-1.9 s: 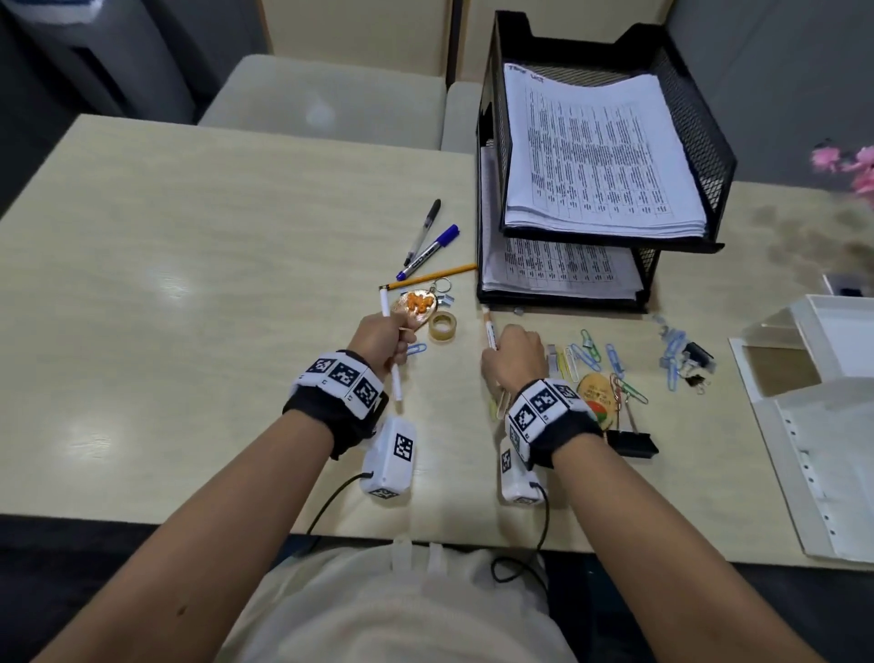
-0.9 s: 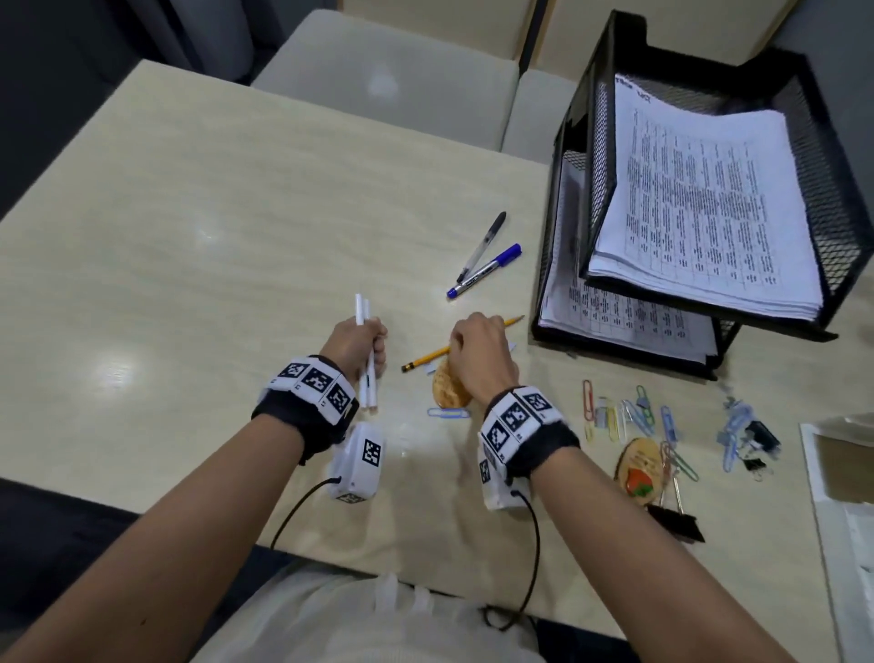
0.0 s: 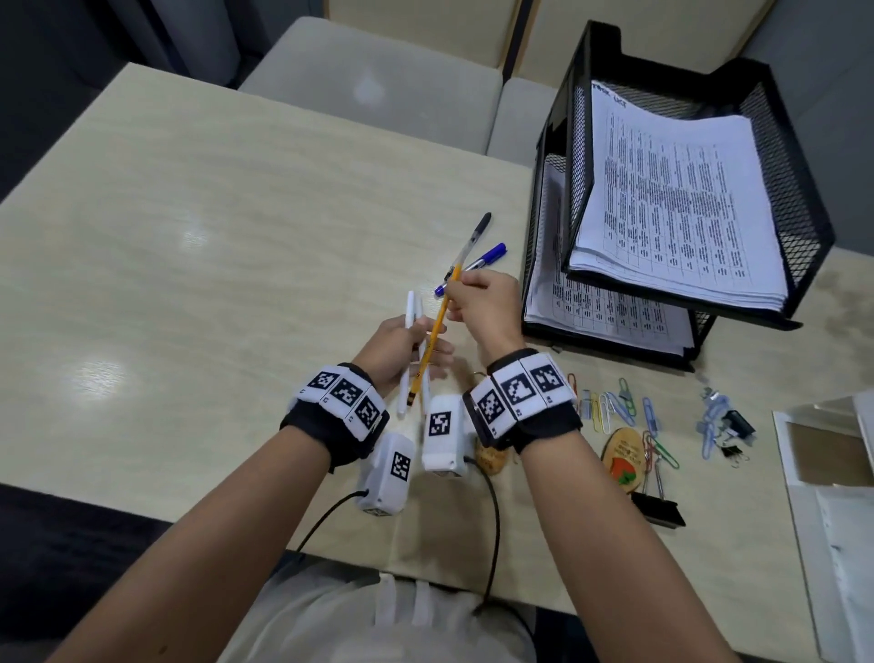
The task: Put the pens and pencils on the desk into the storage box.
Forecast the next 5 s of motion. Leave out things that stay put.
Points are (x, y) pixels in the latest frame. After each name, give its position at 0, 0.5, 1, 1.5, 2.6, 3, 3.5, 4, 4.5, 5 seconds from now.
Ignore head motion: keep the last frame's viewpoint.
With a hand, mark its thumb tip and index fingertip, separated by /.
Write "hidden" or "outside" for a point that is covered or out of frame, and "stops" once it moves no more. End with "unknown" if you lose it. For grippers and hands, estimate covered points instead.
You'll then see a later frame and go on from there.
white pencil: (407, 342) (352, 365) (396, 373) (372, 351) outside outside outside outside outside outside
white pencil: (417, 342) (358, 368) (403, 374) (376, 352) outside outside outside outside outside outside
yellow pencil: (434, 335) (374, 330) (393, 323) (367, 303) outside outside outside outside hidden hidden
blue marker pen: (472, 268) (477, 289) (415, 365) (386, 351) outside outside outside outside outside outside
black pen: (470, 243) (470, 243) (470, 243) (467, 245) outside outside outside outside outside hidden
left hand: (426, 316)/(442, 331) (369, 321)/(374, 345) (405, 338)/(415, 342) (389, 319)/(388, 324) outside outside outside outside outside outside
right hand: (446, 290)/(445, 291) (472, 283)/(479, 280) (414, 368)/(416, 361) (455, 243)/(457, 241) outside outside outside outside outside outside

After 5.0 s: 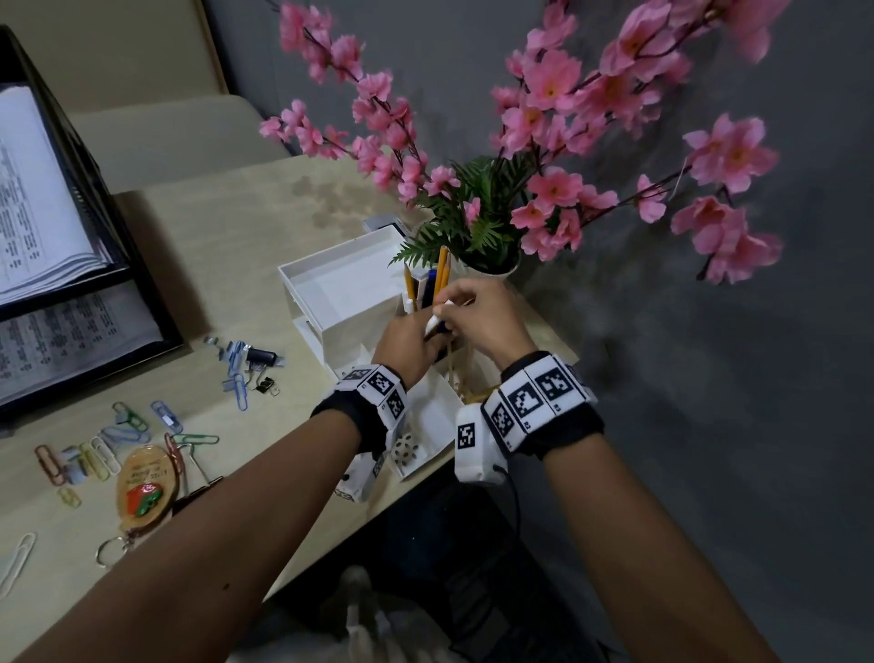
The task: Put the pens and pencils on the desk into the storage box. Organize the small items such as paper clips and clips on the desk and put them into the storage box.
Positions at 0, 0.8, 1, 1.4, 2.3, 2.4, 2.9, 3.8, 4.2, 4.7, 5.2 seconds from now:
white pencil: (434, 321) (466, 307) (444, 320) (439, 328) (435, 321) stops
white pencil: (429, 328) (428, 273) (417, 287) hidden hidden hidden hidden hidden hidden hidden hidden
wooden strawberry keychain: (146, 488) (146, 488) (146, 488) (146, 488) (150, 458) (136, 458) (212, 252) (309, 283) (338, 291) stops
wooden keychain with orange decoration: outside outside outside outside outside outside outside (238, 264) (368, 242) (375, 258) (381, 273)
large black binder clip: (195, 495) (195, 495) (195, 495) (195, 495) (195, 495) (195, 495) (195, 495) (195, 495) (210, 502) (230, 425) (281, 355)
left hand: (442, 335)/(446, 322) (434, 266)/(434, 280) (422, 298)/(420, 260) (415, 313)/(430, 284) (152, 486)/(126, 484) (134, 482)/(114, 479) (4, 571)/outside (204, 297)/(177, 300) (236, 504)/(221, 450) (244, 416)/(236, 406) (262, 363)/(260, 355)
right hand: (436, 307)/(432, 302) (479, 269)/(481, 257) (459, 292)/(458, 290) (461, 302)/(444, 301) (160, 468)/(149, 433) (148, 464)/(132, 455) (231, 230)/(215, 229) (251, 259)/(248, 250) (383, 225)/(363, 203) (331, 254)/(312, 240) (324, 323)/(318, 325)

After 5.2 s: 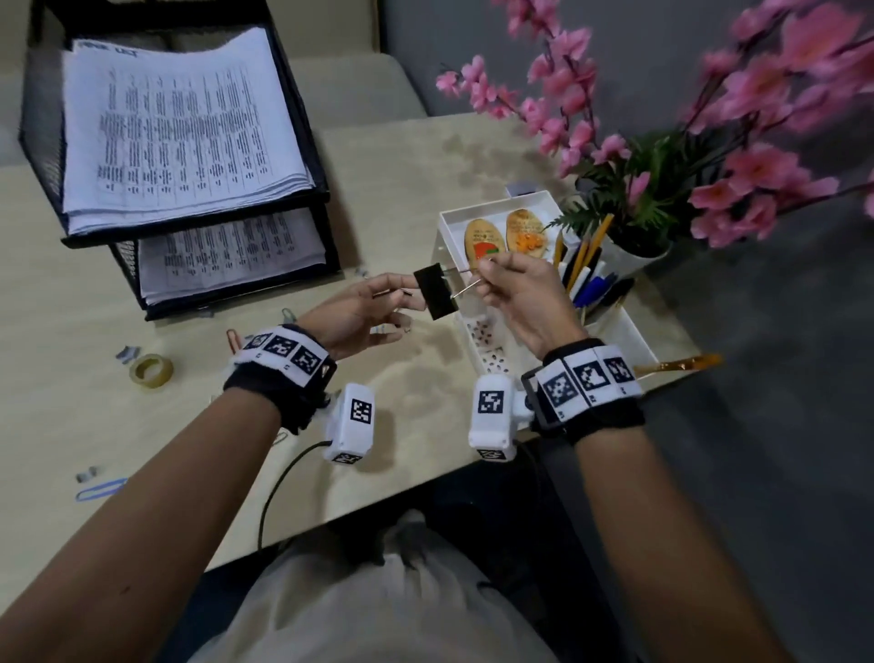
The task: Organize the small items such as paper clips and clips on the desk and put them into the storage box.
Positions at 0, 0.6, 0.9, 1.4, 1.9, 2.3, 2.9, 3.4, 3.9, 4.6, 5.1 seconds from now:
large black binder clip: (436, 291) (509, 314) (515, 325) (525, 341) stops
medium black binder clip: (402, 298) (407, 302) (410, 304) (505, 306) (540, 348) hidden hidden hidden hidden hidden hidden
small black binder clip: (400, 325) (400, 325) (400, 325) (400, 325) (439, 337) hidden hidden hidden hidden hidden hidden
bunch of colored paper clips: (257, 336) (257, 336) (257, 336) (257, 336) (257, 336) (257, 336) (257, 336) (257, 336) (257, 336) (257, 336) (255, 367)
left hand: (422, 294)/(419, 287) (403, 298)/(398, 288) (409, 284)/(402, 282) (439, 318)/(434, 304) (448, 334)/(436, 330) (538, 334)/(536, 328) (516, 324)/(516, 325) (372, 290)/(384, 301) (218, 332)/(245, 337) (227, 353)/(243, 353) (246, 348)/(263, 353)
right hand: (480, 269)/(478, 268) (495, 330)/(507, 350) (463, 302)/(459, 300) (511, 291)/(500, 294) (553, 351)/(541, 342) (556, 384)/(546, 381) (526, 376)/(536, 394) (425, 324)/(423, 343) (379, 323)/(394, 324) (383, 306)/(378, 299) (321, 327)/(320, 327)

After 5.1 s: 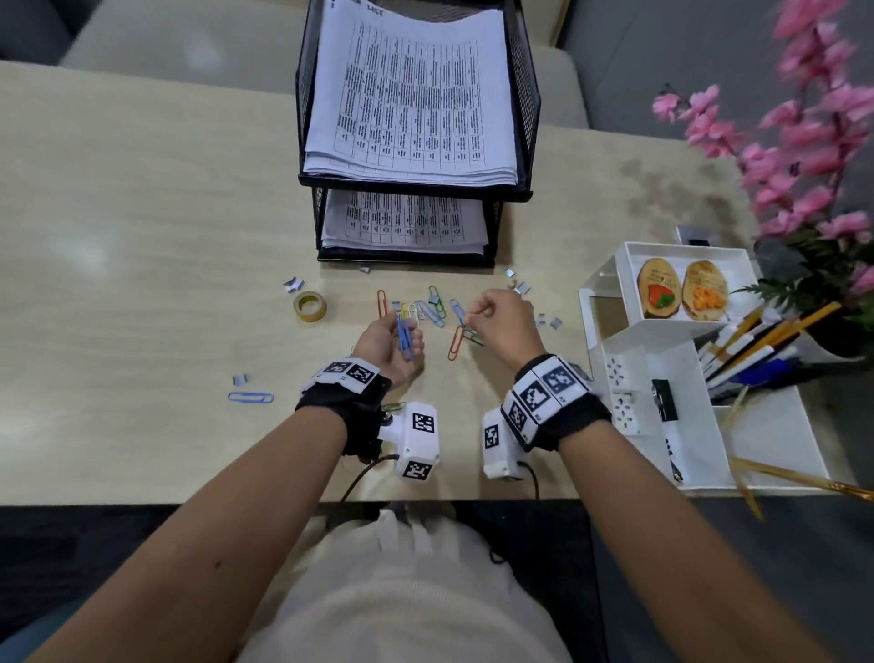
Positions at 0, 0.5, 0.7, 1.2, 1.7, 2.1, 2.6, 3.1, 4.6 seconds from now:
bunch of colored paper clips: (404, 335) (369, 346) (361, 348) (376, 346) (339, 344) (367, 331) (330, 331) (308, 342) (315, 339)
left hand: (394, 312)/(413, 324) (363, 315)/(377, 326) (357, 318)/(374, 325) (362, 317)/(388, 329) (344, 313)/(341, 330) (347, 299)/(382, 311) (333, 306)/(335, 322) (315, 312)/(315, 328) (330, 315)/(339, 318)
right hand: (469, 316)/(467, 315) (458, 345)/(465, 343) (462, 352)/(466, 345) (408, 310)/(417, 320) (460, 317)/(459, 318) (405, 319)/(399, 316) (447, 321)/(442, 321) (427, 321)/(428, 317) (407, 325)/(401, 322)

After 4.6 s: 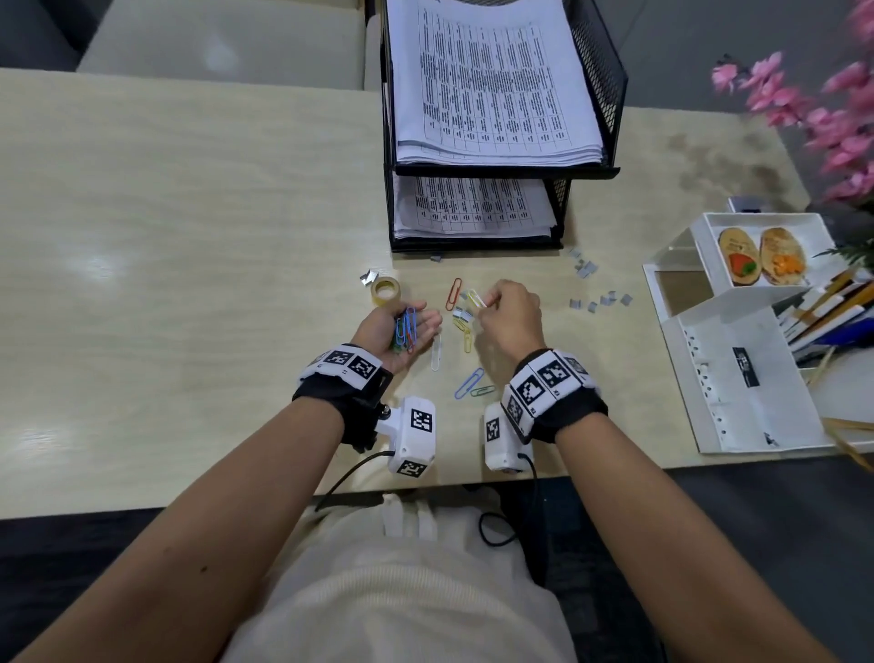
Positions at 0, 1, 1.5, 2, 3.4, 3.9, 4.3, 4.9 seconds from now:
bunch of colored paper clips: (406, 328) (388, 355) (392, 363) (354, 341) (310, 361) (295, 372) (331, 342) (373, 341)
left hand: (411, 304)/(425, 306) (379, 325)/(393, 334) (382, 328)/(406, 336) (349, 309)/(360, 318) (305, 328)/(310, 336) (290, 333)/(299, 351) (330, 302)/(331, 327) (372, 306)/(377, 321)
right hand: (489, 309)/(482, 307) (491, 395)/(484, 387) (424, 349)/(432, 345) (469, 329)/(470, 331) (436, 358)/(439, 355) (365, 348)/(357, 354) (434, 317)/(433, 317) (453, 300)/(458, 297)

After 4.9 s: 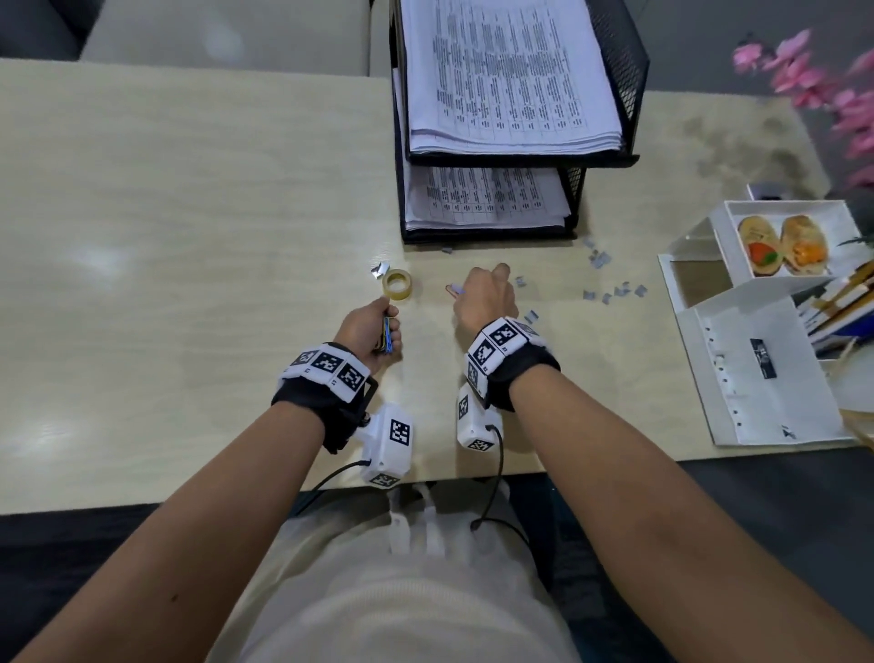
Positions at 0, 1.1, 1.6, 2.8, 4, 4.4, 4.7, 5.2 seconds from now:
bunch of colored paper clips: (386, 335) (737, 403) (741, 417) stops
bunch of small silver clips: (606, 276) (606, 276) (606, 276) (519, 294) (516, 298) (539, 314) (519, 310) (524, 316)
left hand: (385, 299)/(391, 314) (797, 372)/(823, 385) (622, 275)/(641, 281) (525, 260)/(550, 267) (525, 272)/(538, 279) (544, 285)/(568, 294) (531, 285)/(545, 292) (536, 290)/(557, 297)
right hand: (466, 293)/(471, 290) (787, 420)/(768, 416) (695, 318)/(673, 324) (602, 240)/(583, 236) (647, 304)/(624, 305) (587, 295)/(579, 283) (623, 306)/(615, 291) (609, 301)/(594, 299)

